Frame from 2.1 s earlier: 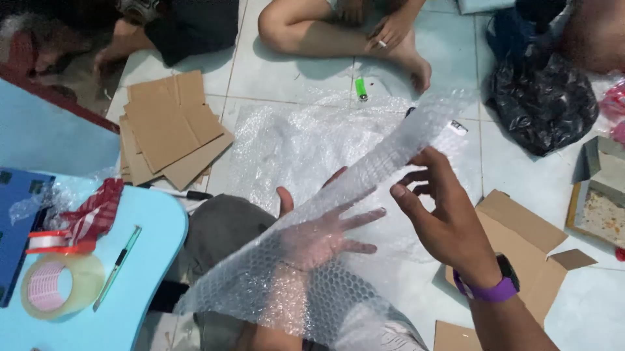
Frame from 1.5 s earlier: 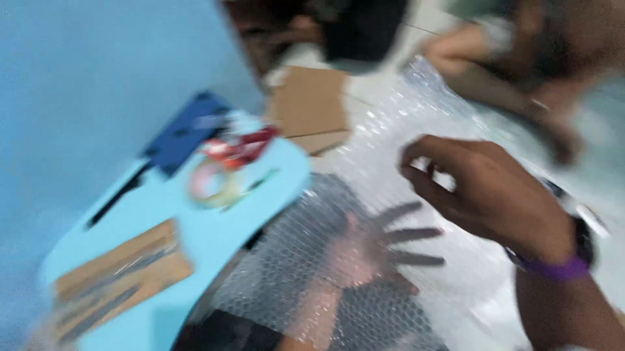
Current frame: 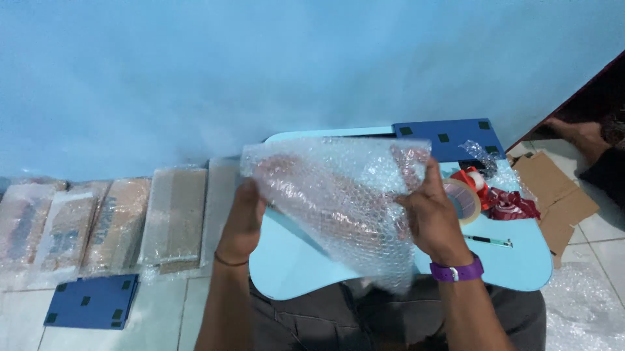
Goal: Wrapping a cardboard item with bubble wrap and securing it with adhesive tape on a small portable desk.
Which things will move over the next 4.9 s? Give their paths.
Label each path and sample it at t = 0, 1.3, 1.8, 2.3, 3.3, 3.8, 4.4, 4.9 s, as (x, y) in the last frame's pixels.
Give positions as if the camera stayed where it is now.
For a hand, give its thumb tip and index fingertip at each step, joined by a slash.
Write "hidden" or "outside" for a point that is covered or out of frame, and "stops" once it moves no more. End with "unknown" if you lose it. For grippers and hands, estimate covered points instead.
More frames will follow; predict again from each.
clear bubble wrap sheet: (340, 200) (317, 149) (314, 144) (314, 168) (316, 180) stops
flat printed cardboard package: (330, 210) (323, 199) (326, 198) (333, 226) (339, 228) (335, 230) stops
left hand: (267, 188)/(262, 172) (259, 159)/(255, 149) (257, 156)/(252, 147) (271, 162)/(251, 139) (263, 210)/(275, 185) (262, 201)/(277, 185) (288, 250)/(282, 219) (303, 283)/(306, 250)
right hand: (408, 202)/(419, 154) (332, 273)/(334, 237) (341, 276)/(345, 247) (349, 293)/(340, 262) (388, 242)/(367, 237) (384, 245)/(361, 240) (383, 272)/(368, 242) (382, 261)/(370, 238)

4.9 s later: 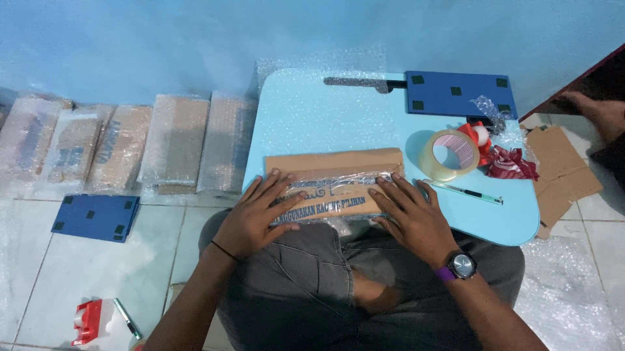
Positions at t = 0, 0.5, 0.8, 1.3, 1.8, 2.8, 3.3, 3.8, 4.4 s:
clear bubble wrap sheet: (324, 135) (327, 132) (328, 120) (329, 109) (327, 110) (323, 136) (323, 135) (319, 131) (322, 128)
flat printed cardboard package: (335, 185) (335, 180) (336, 158) (334, 139) (331, 138) (325, 176) (323, 173) stops
left hand: (297, 227)/(304, 196) (290, 202)/(296, 177) (279, 158)/(290, 151) (273, 116)/(283, 126) (275, 126)/(276, 121) (276, 222)/(280, 220) (275, 222)/(278, 220) (272, 206)/(274, 204) (274, 186)/(279, 172)
right hand: (378, 217)/(370, 193) (390, 202)/(384, 177) (396, 158)/(388, 153) (399, 122)/(388, 119) (405, 110)/(395, 113) (343, 213)/(333, 160) (340, 198)/(332, 155) (357, 197)/(353, 177) (362, 186)/(358, 178)

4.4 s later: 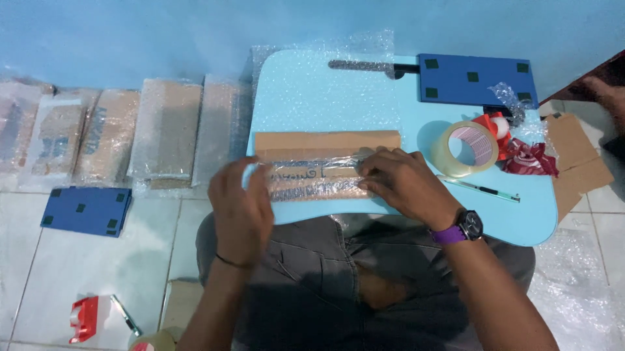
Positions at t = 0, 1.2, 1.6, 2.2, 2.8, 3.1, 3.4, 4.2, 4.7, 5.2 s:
clear packing tape roll: (465, 149) (465, 149) (465, 149) (465, 149) (464, 143) (379, 162) (368, 168) (353, 173) (359, 175) (399, 278)
left hand: (275, 186)/(281, 171) (282, 200)/(261, 165) (351, 227)/(346, 191) (357, 232)/(343, 191) (349, 200)/(347, 175) (349, 195)/(346, 182) (327, 179)/(321, 151) (331, 140)/(335, 145) (318, 128)/(319, 131) (343, 247)/(342, 232)
right hand: (369, 186)/(364, 177) (346, 214)/(350, 187) (361, 222)/(359, 190) (472, 226)/(474, 205) (461, 168)/(461, 155) (410, 183)/(392, 173) (396, 182)/(381, 172) (382, 193)/(366, 187) (385, 182)/(370, 187) (419, 260)/(408, 215)

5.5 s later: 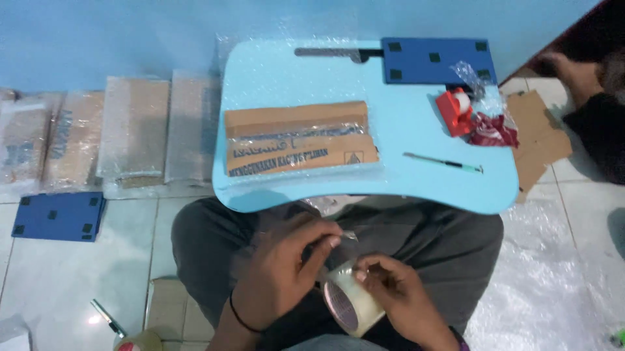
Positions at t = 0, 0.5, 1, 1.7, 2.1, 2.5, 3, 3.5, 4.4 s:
clear packing tape roll: (353, 299) (372, 289) (365, 287) (354, 294) (358, 296) (359, 293) (355, 291) (358, 293) (357, 296)
green utility knife: (444, 163) (444, 163) (444, 163) (444, 163) (444, 163) (443, 155) (386, 273) (384, 265) (482, 227)
left hand: (334, 244)/(337, 238) (355, 260)/(328, 208) (373, 295)/(368, 253) (362, 294)/(366, 249) (363, 296)/(370, 250) (364, 293)/(366, 246) (360, 291)/(366, 245) (364, 299)/(370, 249) (362, 302)/(363, 244)
right hand: (362, 278)/(356, 273) (383, 261)/(376, 259) (376, 266)/(370, 260) (371, 296)/(365, 275) (489, 173)/(491, 153) (452, 165)/(453, 156) (404, 286)/(389, 272) (397, 279)/(381, 267) (491, 249)/(490, 226)

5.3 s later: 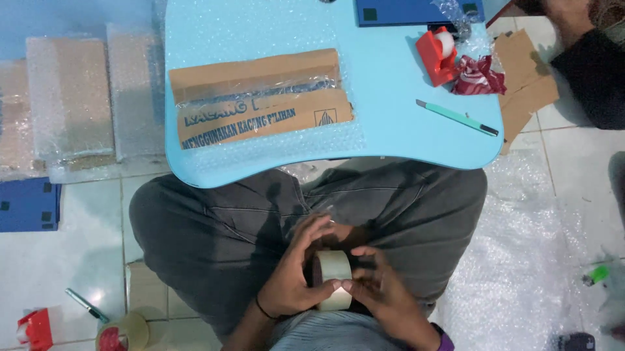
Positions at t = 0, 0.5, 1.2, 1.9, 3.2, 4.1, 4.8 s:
clear bubble wrap sheet: (256, 57) (256, 57) (256, 57) (245, 42) (241, 33) stops
flat printed cardboard package: (260, 98) (260, 98) (260, 98) (260, 98) (248, 80) stops
clear packing tape roll: (332, 280) (435, 153) (424, 135) stops
short strip of clear tape: (325, 216) (294, 197) (305, 185) (385, 171) (249, 87) (244, 93) (244, 91)
left hand: (340, 281)/(331, 219) (296, 268)/(289, 199) (311, 272)/(297, 197) (256, 160)/(251, 132) (239, 99)/(238, 105) (237, 99)/(238, 103) (233, 105)/(234, 92)
right hand: (347, 286)/(353, 253) (412, 168)/(426, 140) (323, 198)/(321, 198) (374, 181)/(382, 175) (269, 85)/(277, 88) (253, 92)/(266, 97) (254, 84)/(268, 84)

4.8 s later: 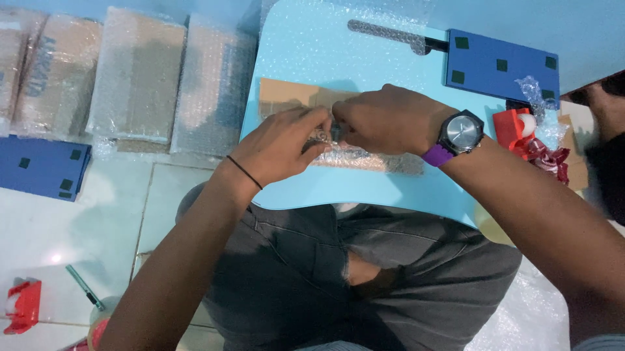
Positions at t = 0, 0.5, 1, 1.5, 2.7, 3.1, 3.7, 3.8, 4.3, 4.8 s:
clear bubble wrap sheet: (338, 76) (348, 76) (348, 77) (349, 69) (344, 63) (345, 59) (343, 57) (343, 59) (345, 60) (346, 65)
short strip of clear tape: (332, 134) (341, 133) (341, 133) (345, 126) (337, 117) (336, 118) (339, 116) (339, 116) (340, 116) hidden
left hand: (317, 144)/(321, 132) (350, 172)/(361, 160) (348, 182)/(359, 162) (339, 182)/(351, 157) (307, 98)/(313, 79) stops
right hand: (346, 130)/(357, 132) (350, 132)/(355, 129) (353, 128)/(362, 127) (360, 122)/(364, 117) (347, 109)/(353, 110) (344, 110)/(351, 110) (349, 111)/(355, 110) (349, 111)/(355, 109) (346, 107)/(350, 101) (352, 113)/(351, 94)

